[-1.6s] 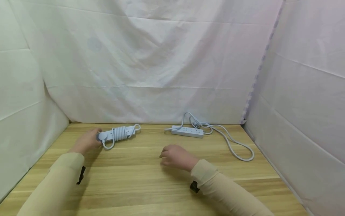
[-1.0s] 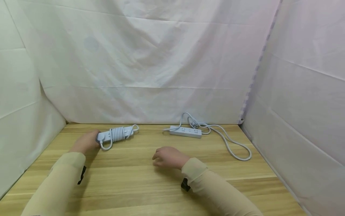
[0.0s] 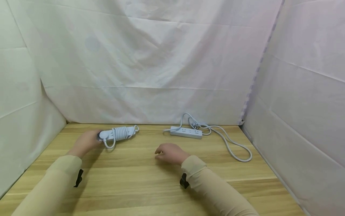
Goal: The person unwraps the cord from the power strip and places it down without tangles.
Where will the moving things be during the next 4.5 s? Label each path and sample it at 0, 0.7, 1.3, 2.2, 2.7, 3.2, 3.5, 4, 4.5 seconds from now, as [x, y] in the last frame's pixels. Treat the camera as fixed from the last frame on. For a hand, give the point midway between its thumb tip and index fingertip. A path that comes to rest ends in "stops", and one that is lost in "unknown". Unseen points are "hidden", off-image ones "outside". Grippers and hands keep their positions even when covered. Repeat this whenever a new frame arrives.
white power strip with cord: [118, 134] [122, 133] [126, 132] [136, 128] [141, 130] [145, 129] [147, 131] [150, 131] [152, 132]
left hand: [102, 138] [108, 136] [116, 136] [130, 132] [135, 134] [138, 138] [139, 139] [143, 136] [147, 138]
right hand: [155, 157] [154, 147] [150, 145] [140, 137] [140, 134] [140, 139] [140, 142] [140, 144] [143, 145]

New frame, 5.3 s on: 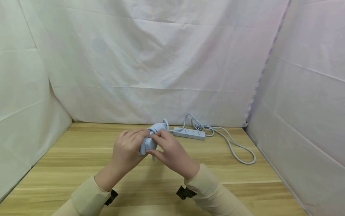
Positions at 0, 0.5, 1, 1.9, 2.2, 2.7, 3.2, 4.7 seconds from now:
left hand: [151, 138] [151, 135] [151, 133] [152, 136] [150, 136] [146, 136] [142, 136] [145, 137]
right hand: [148, 146] [149, 143] [151, 143] [154, 144] [154, 145] [158, 146] [168, 146] [159, 151]

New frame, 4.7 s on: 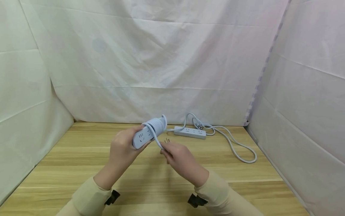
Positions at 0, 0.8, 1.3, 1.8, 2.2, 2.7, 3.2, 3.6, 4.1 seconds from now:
white power strip with cord: [150, 131] [153, 140] [155, 148] [158, 157] [161, 160] [157, 152] [147, 147] [142, 148] [146, 153]
left hand: [145, 136] [146, 145] [148, 152] [150, 159] [153, 162] [147, 156] [138, 150] [134, 151] [139, 156]
right hand: [158, 150] [169, 144] [176, 140] [181, 139] [182, 144] [185, 154] [188, 161] [193, 163] [199, 148]

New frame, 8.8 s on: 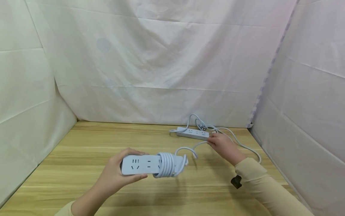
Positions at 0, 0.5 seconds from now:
white power strip with cord: [155, 164] [153, 149]
left hand: [144, 167] [143, 152]

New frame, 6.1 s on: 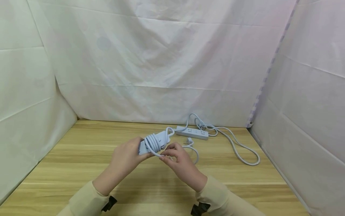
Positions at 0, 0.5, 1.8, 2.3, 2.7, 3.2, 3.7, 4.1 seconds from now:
white power strip with cord: [153, 143] [152, 150] [153, 160] [144, 150] [142, 149] [140, 149] [142, 156] [144, 162]
left hand: [148, 151] [144, 161] [146, 170] [139, 158] [138, 156] [136, 159] [135, 167] [136, 172]
right hand: [159, 159] [164, 159] [180, 158] [182, 167] [186, 169] [196, 163] [198, 147] [199, 136]

